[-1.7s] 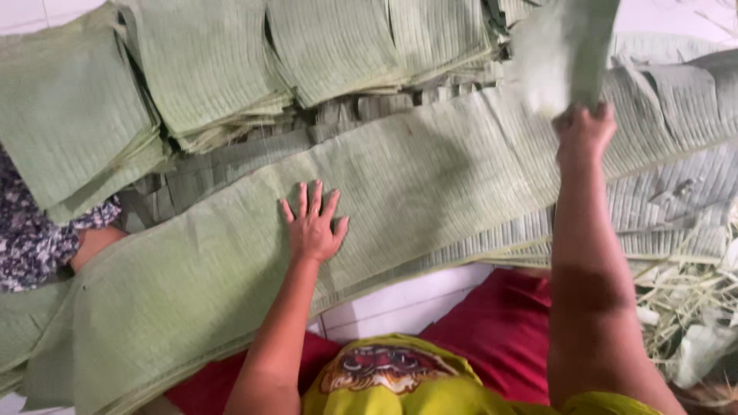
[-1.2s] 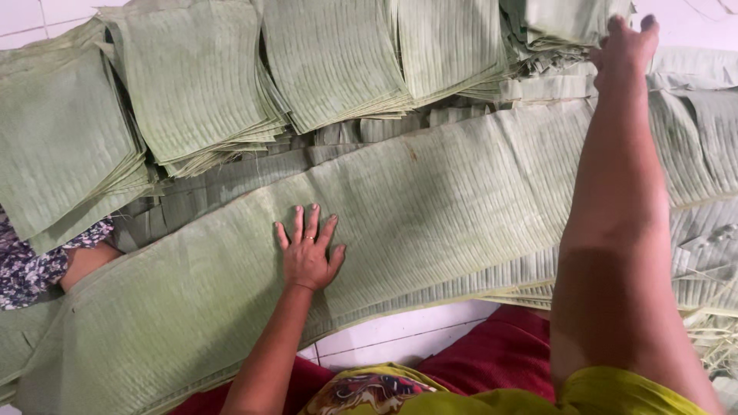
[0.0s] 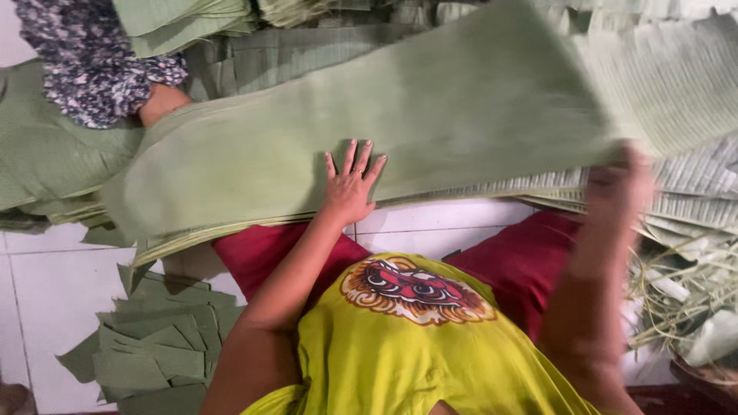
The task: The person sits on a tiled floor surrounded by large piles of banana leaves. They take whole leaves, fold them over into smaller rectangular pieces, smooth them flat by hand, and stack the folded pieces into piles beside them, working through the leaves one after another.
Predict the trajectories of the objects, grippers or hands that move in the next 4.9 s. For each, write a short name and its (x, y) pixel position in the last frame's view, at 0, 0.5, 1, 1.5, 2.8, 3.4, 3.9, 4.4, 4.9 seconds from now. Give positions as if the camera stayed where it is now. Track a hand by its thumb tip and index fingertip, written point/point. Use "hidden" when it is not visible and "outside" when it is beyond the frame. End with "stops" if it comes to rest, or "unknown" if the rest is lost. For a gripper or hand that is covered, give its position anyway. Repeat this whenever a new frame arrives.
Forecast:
long layered banana leaves: (450, 121) (488, 86) (484, 85) (490, 82) (492, 119) (491, 87) (493, 95) (483, 91) (490, 94)
left hand: (374, 206)/(384, 158) (412, 164)/(415, 149) (346, 116)/(312, 84) (294, 105)/(282, 85) (386, 139)/(384, 106) (390, 137)/(401, 126) (352, 155)/(350, 145) (405, 148)/(410, 135) (410, 148)/(412, 115)
right hand: (636, 140)/(634, 144) (659, 148)/(669, 133) (488, 134)/(478, 142) (493, 134)/(487, 136) (455, 208)/(446, 201) (490, 174)/(486, 181) (453, 158)/(454, 167) (453, 160)/(449, 162) (471, 166)/(465, 159)

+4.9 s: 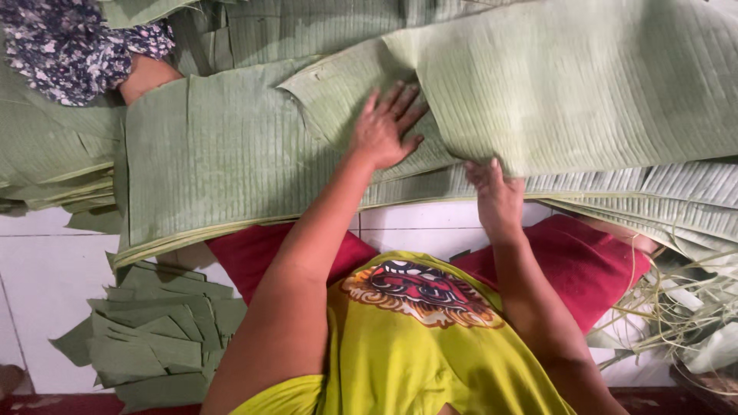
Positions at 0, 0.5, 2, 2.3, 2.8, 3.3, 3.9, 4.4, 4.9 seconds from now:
long layered banana leaves: (530, 90) (599, 144) (506, 84) (507, 91) (568, 160) (681, 98) (527, 97) (502, 121) (475, 119)
stack of rectangular banana leaf pieces: hidden (370, 101) hidden hidden (366, 110) (376, 104) (325, 97) hidden hidden
left hand: (425, 138)/(430, 99) (424, 144)/(426, 106) (421, 142)/(433, 124) (423, 143)/(433, 117) (423, 143)/(421, 116) (424, 137)/(429, 101) (386, 135)/(375, 112) (356, 202)/(358, 198) (254, 189)/(257, 180)
right hand: (491, 161)/(485, 153) (578, 226)/(575, 234) (484, 144)/(491, 139) (492, 149)/(491, 146) (517, 235)/(505, 245) outside (454, 164)/(443, 178) (451, 211)/(435, 214) (661, 210)/(633, 178)

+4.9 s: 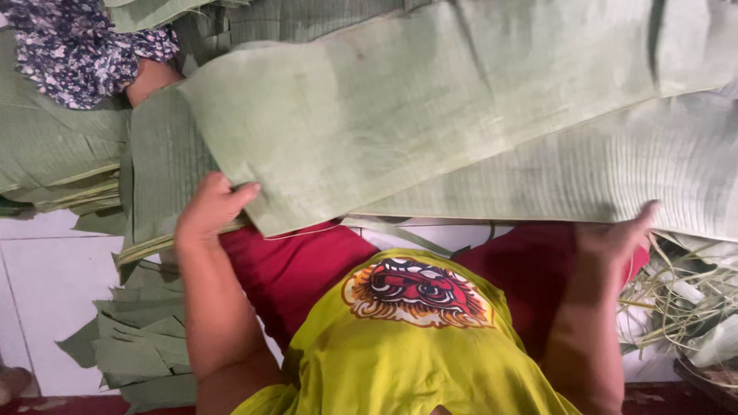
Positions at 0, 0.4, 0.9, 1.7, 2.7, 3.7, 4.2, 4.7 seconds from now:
long layered banana leaves: (473, 115) (450, 106) (442, 108) (454, 108) (517, 57) (533, 58) (591, 61) (647, 97)
left hand: (257, 189)/(259, 180) (257, 197)/(262, 183) (258, 188)/(259, 179) (232, 168)/(228, 163) (361, 151)/(372, 148) (427, 129)/(437, 111) (427, 128)/(422, 91) (428, 125)/(424, 88)
right hand: (660, 201)/(631, 171) (660, 109)/(709, 101) (596, 104)/(624, 98) (568, 162)/(560, 166) (509, 125)/(509, 127) (490, 134)/(489, 129) (504, 174)/(499, 169) (690, 233)/(663, 205)

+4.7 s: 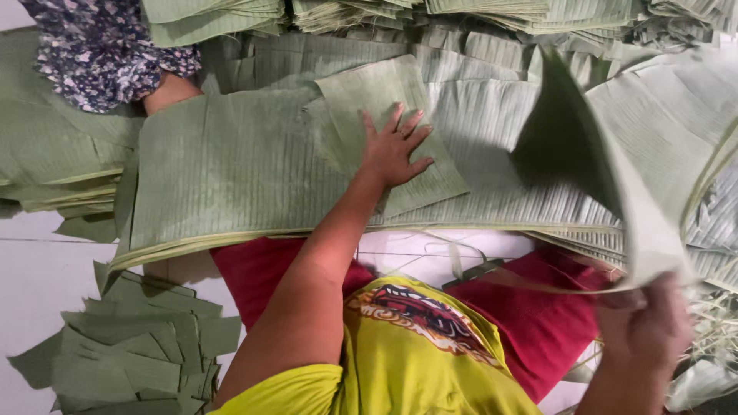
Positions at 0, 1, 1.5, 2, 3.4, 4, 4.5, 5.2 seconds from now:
long layered banana leaves: (628, 156) (522, 111) (559, 152) (521, 151) (550, 173) (458, 134) (449, 133) (500, 143)
stack of rectangular banana leaf pieces: (386, 138) (380, 136) (377, 136) (370, 136) (379, 131) (367, 114) stops
left hand: (428, 162)/(427, 128) (426, 166)/(439, 146) (426, 169)/(420, 145) (377, 92)/(378, 69) (426, 168)/(430, 138) (353, 109)/(345, 83) (421, 168)/(433, 149) (422, 166)/(424, 135)
right hand: (668, 278)/(644, 251) (490, 170)/(488, 168) (489, 256)/(490, 250) (477, 249)/(477, 249) (535, 249)/(530, 248) (424, 208)/(424, 215) (471, 170)/(467, 168) (471, 204)/(466, 200)

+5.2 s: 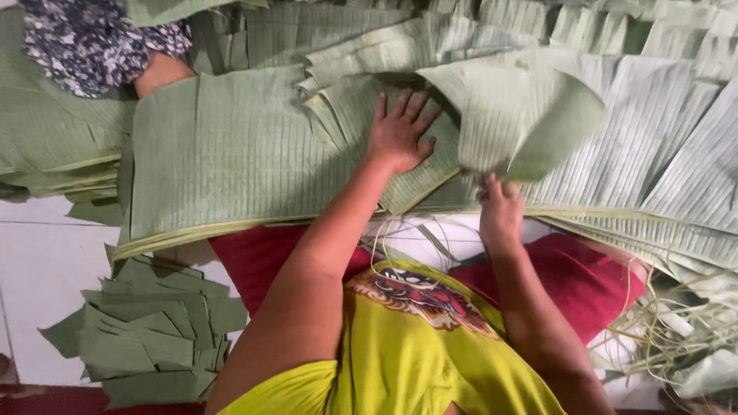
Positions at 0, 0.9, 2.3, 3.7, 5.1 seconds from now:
long layered banana leaves: (519, 115) (479, 149) (448, 139) (445, 123) hidden
left hand: (432, 142)/(435, 108) (385, 73)/(393, 56) (424, 128)/(425, 98) (442, 141)/(451, 122) (381, 141)/(349, 99)
right hand: (485, 183)/(479, 178) (485, 196)/(477, 209) (467, 238)/(463, 242) (476, 141)/(480, 145) (431, 168)/(453, 137)

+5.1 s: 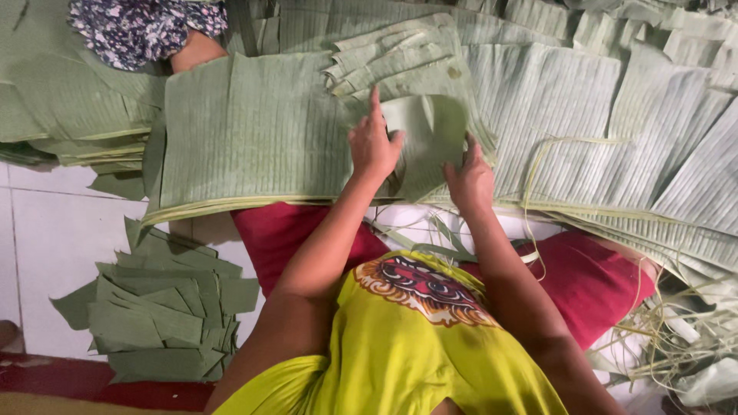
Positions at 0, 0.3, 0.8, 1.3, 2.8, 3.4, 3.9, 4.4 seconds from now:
stack of rectangular banana leaf pieces: (398, 81) (398, 81) (398, 81) (421, 110) (417, 132) (445, 104) (444, 101) (436, 101)
banana leaf offcut: (429, 141) (447, 128) (486, 117) (587, 173) stops
left hand: (400, 135)/(373, 91) (372, 102)/(374, 99) (460, 154)/(462, 135) (398, 106)/(390, 86) (382, 139)/(382, 136) (403, 144)/(400, 129) (398, 120)/(398, 112) (398, 116)/(392, 103)
right hand: (447, 164)/(470, 134) (493, 150)/(495, 147) (490, 142)/(498, 129) (569, 149)/(591, 127) (459, 140)/(465, 128) (467, 155)/(482, 142) (475, 138)/(483, 126) (465, 151)/(481, 132)

